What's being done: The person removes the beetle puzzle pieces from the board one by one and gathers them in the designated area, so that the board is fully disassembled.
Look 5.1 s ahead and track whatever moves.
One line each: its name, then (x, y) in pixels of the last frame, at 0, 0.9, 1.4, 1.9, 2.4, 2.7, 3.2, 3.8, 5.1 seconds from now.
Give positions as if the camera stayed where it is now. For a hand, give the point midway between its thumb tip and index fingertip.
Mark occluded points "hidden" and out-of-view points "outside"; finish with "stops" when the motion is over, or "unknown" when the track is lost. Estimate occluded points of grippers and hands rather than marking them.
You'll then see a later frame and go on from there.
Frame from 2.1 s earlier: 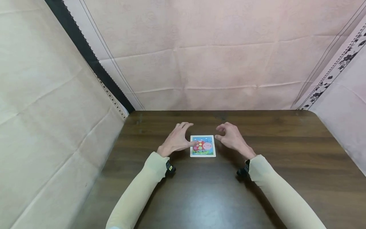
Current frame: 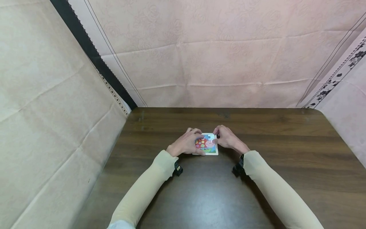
blue corner puzzle piece: (212, 136) (212, 136) (212, 136) (215, 136) (226, 137) (232, 137) (241, 136) (245, 136) (245, 137)
right hand: (212, 137) (211, 137) (211, 137) (214, 137) (226, 138) (233, 138) (241, 136) (245, 137) (246, 137)

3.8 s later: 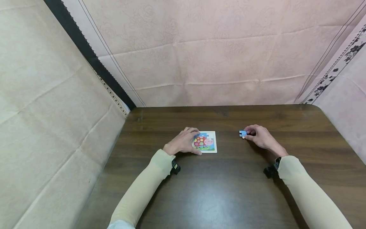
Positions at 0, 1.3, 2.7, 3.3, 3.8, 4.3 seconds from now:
right hand: (243, 134) (244, 135) (228, 136) (214, 140) (210, 141) (210, 141)

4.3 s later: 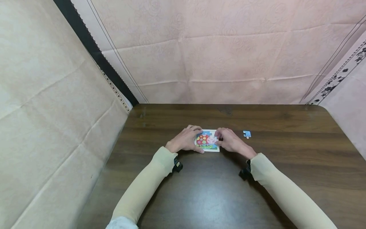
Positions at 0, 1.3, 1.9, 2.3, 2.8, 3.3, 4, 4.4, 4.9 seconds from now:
pink puzzle piece: (213, 140) (213, 139) (229, 138) (238, 140) (246, 142) stops
right hand: (214, 140) (215, 140) (231, 140) (239, 141) (247, 142) (249, 143) stops

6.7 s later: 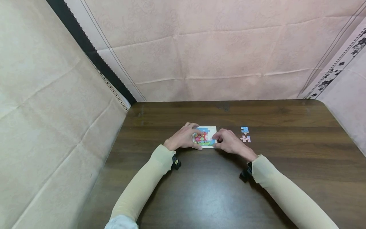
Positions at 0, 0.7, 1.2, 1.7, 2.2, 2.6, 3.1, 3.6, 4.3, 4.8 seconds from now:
blue and green corner puzzle piece: (212, 142) (212, 142) (211, 142) (212, 142) (217, 142) (224, 141) (233, 144) (240, 147) (248, 148) (248, 149)
right hand: (212, 143) (212, 143) (212, 143) (212, 143) (218, 143) (226, 143) (234, 145) (240, 149) (248, 150) (249, 150)

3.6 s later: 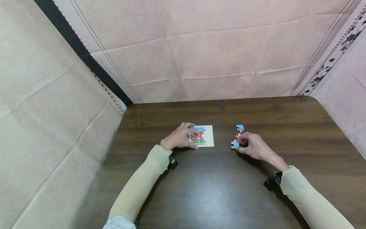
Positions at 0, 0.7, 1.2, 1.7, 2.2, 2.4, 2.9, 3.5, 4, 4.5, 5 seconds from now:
blue and green corner puzzle piece: (235, 145) (243, 146) stops
right hand: (236, 147) (244, 148) (244, 148) (244, 148) (244, 148) (244, 147) (236, 141) (213, 134) (204, 130) stops

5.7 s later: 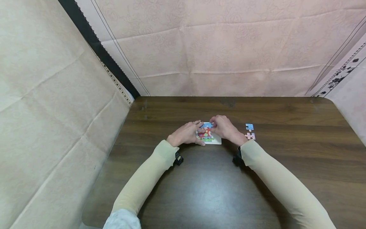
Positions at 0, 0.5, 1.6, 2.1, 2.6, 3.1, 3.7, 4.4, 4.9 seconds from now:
blue edge puzzle piece with two tabs: (208, 125) (216, 125) (236, 124) stops
right hand: (209, 127) (216, 126) (237, 126) (240, 127) (240, 127) (240, 127) (241, 123) (222, 125) (209, 132)

